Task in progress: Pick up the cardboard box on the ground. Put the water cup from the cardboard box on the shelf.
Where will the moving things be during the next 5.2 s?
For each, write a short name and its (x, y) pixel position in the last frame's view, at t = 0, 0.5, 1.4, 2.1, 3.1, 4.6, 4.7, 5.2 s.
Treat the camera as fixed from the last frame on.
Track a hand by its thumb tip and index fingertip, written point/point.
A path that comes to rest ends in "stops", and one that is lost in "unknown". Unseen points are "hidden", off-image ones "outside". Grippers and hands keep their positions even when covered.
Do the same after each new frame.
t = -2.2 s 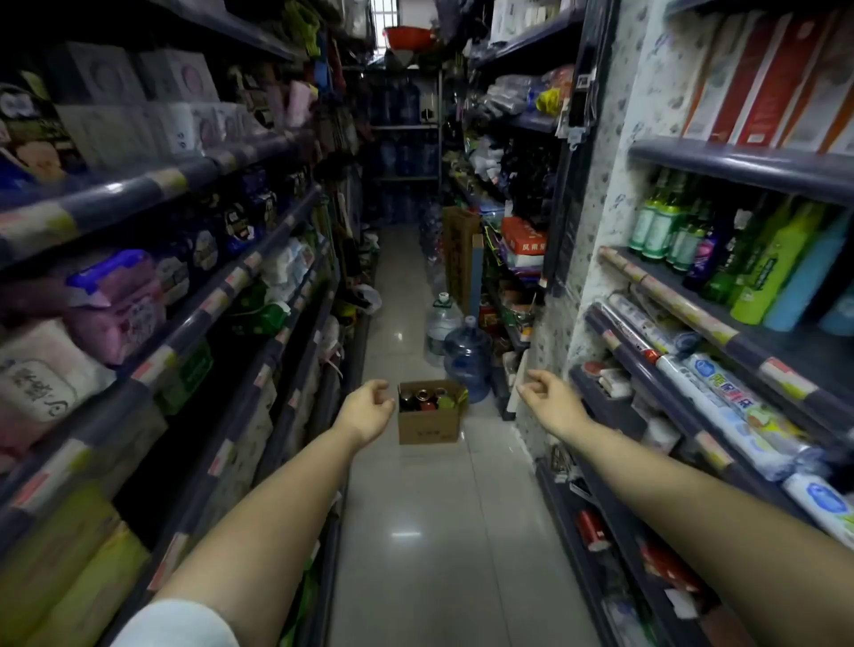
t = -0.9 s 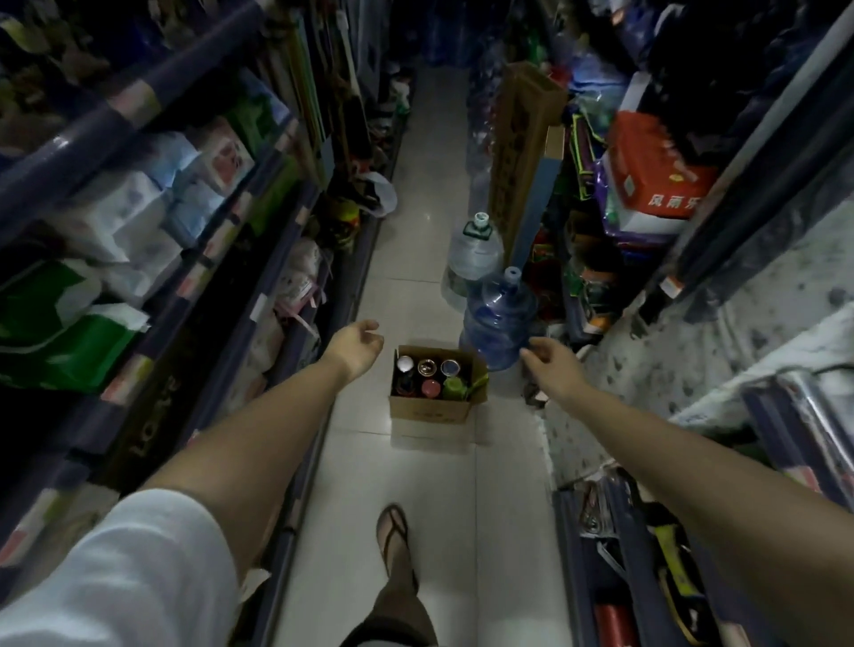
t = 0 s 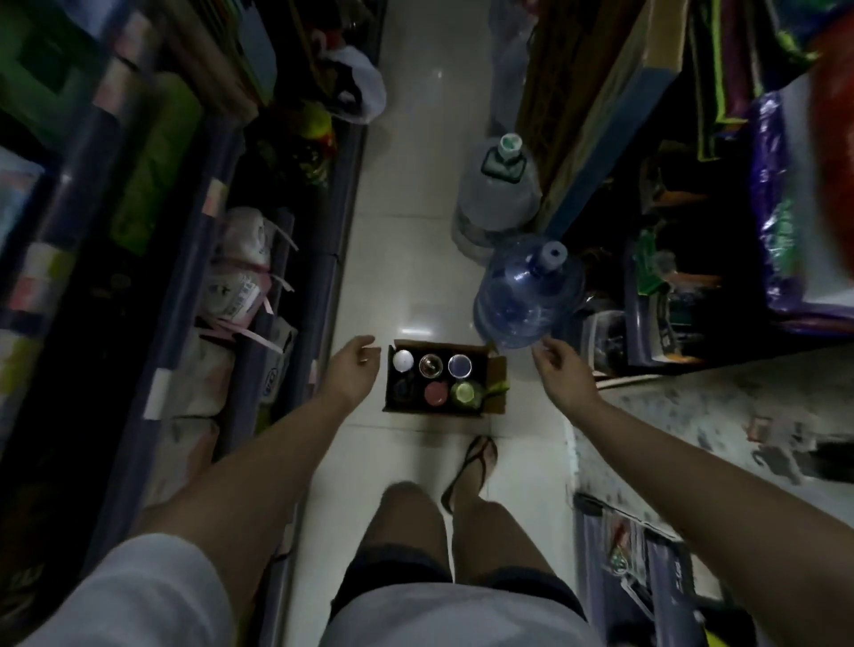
open cardboard box: (440, 380) (440, 380) (441, 391) (444, 390) (547, 321) outside outside outside
left hand: (374, 360)/(373, 349) (388, 363)/(384, 350) (392, 369)/(382, 350) (380, 369)/(372, 351) (407, 221)/(421, 149) outside outside unknown
right hand: (536, 349)/(541, 343) (514, 364)/(524, 360) (502, 376)/(502, 379) (510, 382)/(519, 365) (801, 392)/outside unknown

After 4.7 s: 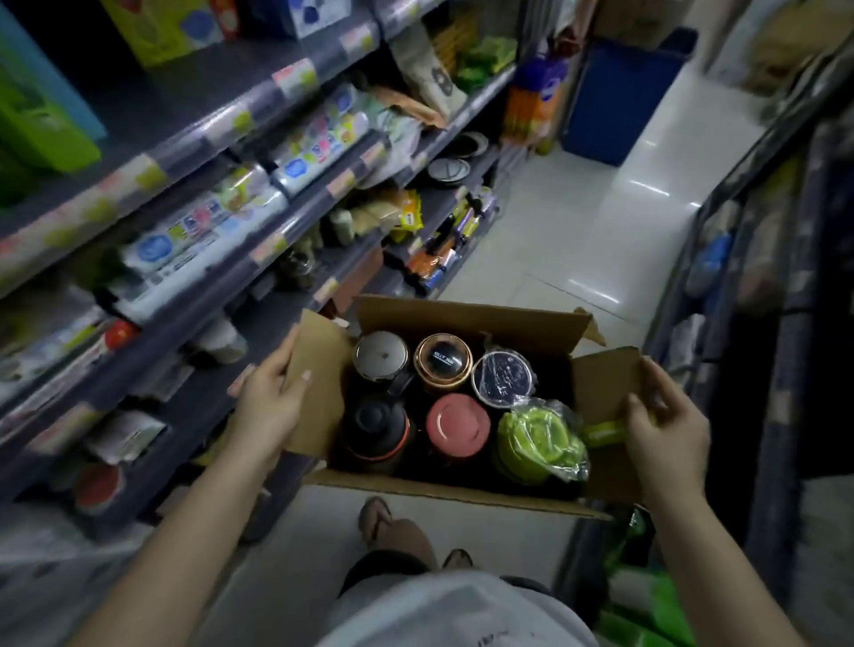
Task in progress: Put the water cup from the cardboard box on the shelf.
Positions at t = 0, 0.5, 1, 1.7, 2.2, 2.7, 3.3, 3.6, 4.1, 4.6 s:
open cardboard box: (463, 408) (553, 270) (623, 212) (672, 146) (569, 120) (466, 150) (488, 210) (494, 272) (468, 378) (405, 466)
left hand: (309, 369)/(297, 318) (450, 216)/(455, 181) (538, 163)/(545, 133) (579, 118)/(577, 92) (479, 130)/(464, 106) (422, 222)/(389, 216) (555, 315)/(544, 331) (577, 379)/(572, 415) (560, 489)/(554, 542) (507, 566)/(505, 628)
right hand: (636, 397)/(647, 355) (693, 303)/(717, 278) (755, 246)/(780, 228) (792, 148)/(808, 128) (662, 95)/(659, 73) (488, 98)/(468, 82) (406, 159)/(376, 158) (396, 215)/(369, 217) (358, 309)/(329, 319) (298, 408)/(265, 428)

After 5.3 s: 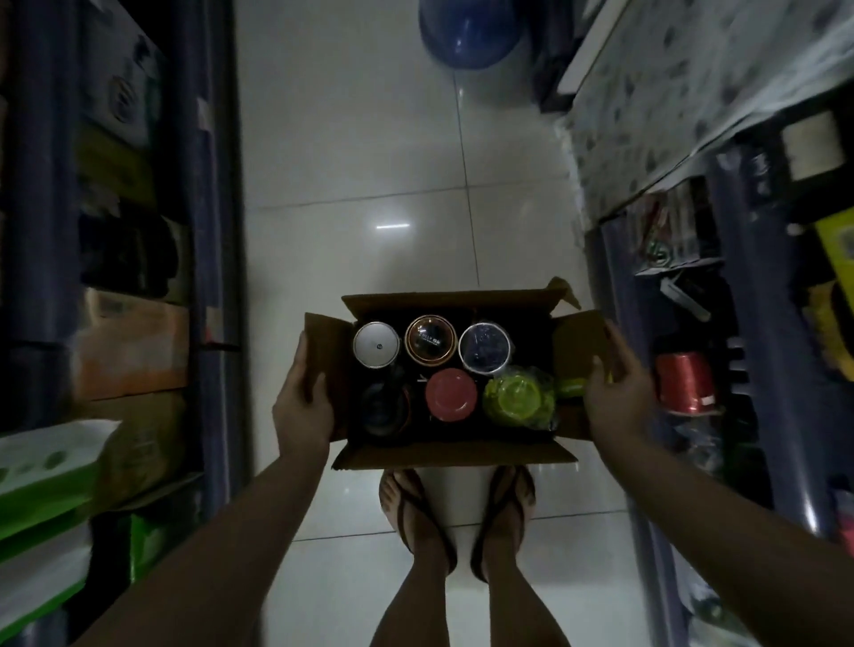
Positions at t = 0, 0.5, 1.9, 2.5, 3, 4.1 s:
dark navy thermos: (484, 348) (484, 348) (484, 348) (510, 356) (543, 343) hidden
green sports bottle: (518, 399) (518, 399) (518, 399) (501, 412) (546, 409) hidden
left hand: (318, 376)/(301, 332) (355, 380)/(343, 348) (495, 373)/(480, 341) (489, 387)/(474, 343) (503, 383)/(489, 325) unknown
right hand: (597, 361)/(607, 320) (558, 367)/(565, 336) (482, 428)/(512, 384) (487, 426)/(509, 388) (537, 439)/(565, 383) unknown

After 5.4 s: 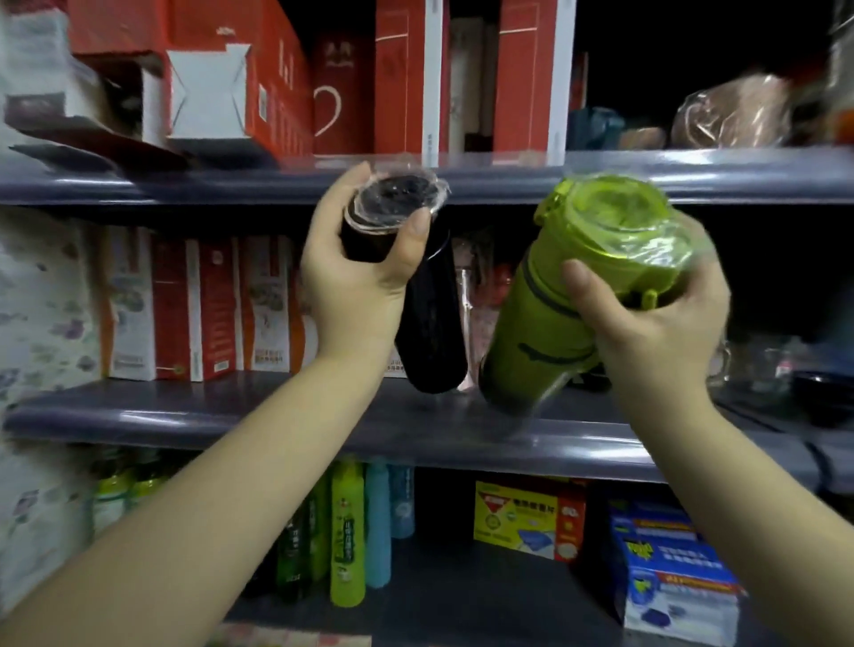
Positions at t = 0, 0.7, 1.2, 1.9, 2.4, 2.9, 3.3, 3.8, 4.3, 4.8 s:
dark navy thermos: (416, 283) (442, 324) (441, 328) (443, 317) stops
green sports bottle: (567, 296) (532, 316) (516, 321) stops
left hand: (421, 206)/(378, 182) (475, 245)/(421, 232) (464, 239)/(424, 241) (452, 270)/(405, 262) (166, 591)/(150, 546) outside outside outside outside outside
right hand: (577, 253)/(636, 215) (519, 242)/(547, 240) (496, 239)/(523, 246) (513, 256)/(563, 250) (245, 512)/(248, 465) outside outside outside outside outside

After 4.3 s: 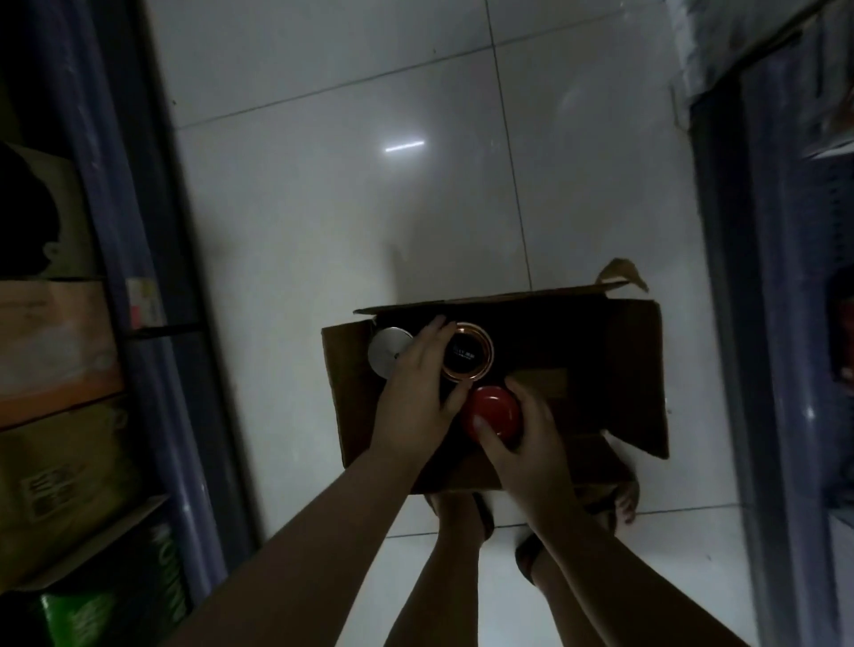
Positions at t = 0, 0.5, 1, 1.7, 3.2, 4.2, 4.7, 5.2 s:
right hand: (472, 424)/(503, 379) (471, 452)/(507, 377) unknown

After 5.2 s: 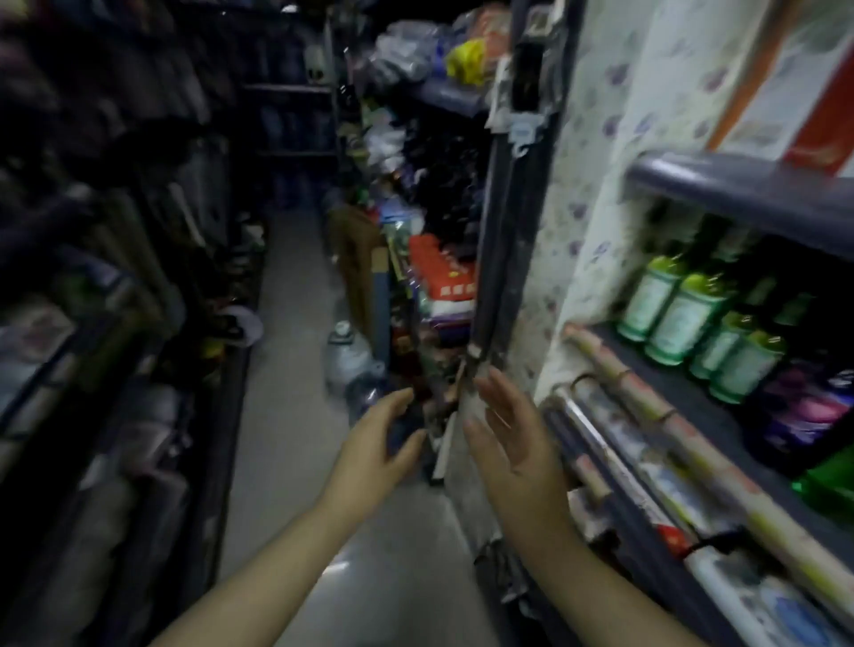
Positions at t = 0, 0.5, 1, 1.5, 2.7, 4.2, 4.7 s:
clear glass bottle with silver lid: hidden outside outside outside outside (775, 138) outside
left hand: (424, 434)/(415, 395) outside/(311, 635) outside outside outside outside outside
right hand: (459, 417)/(481, 370) (340, 638)/(349, 593) outside outside outside outside outside

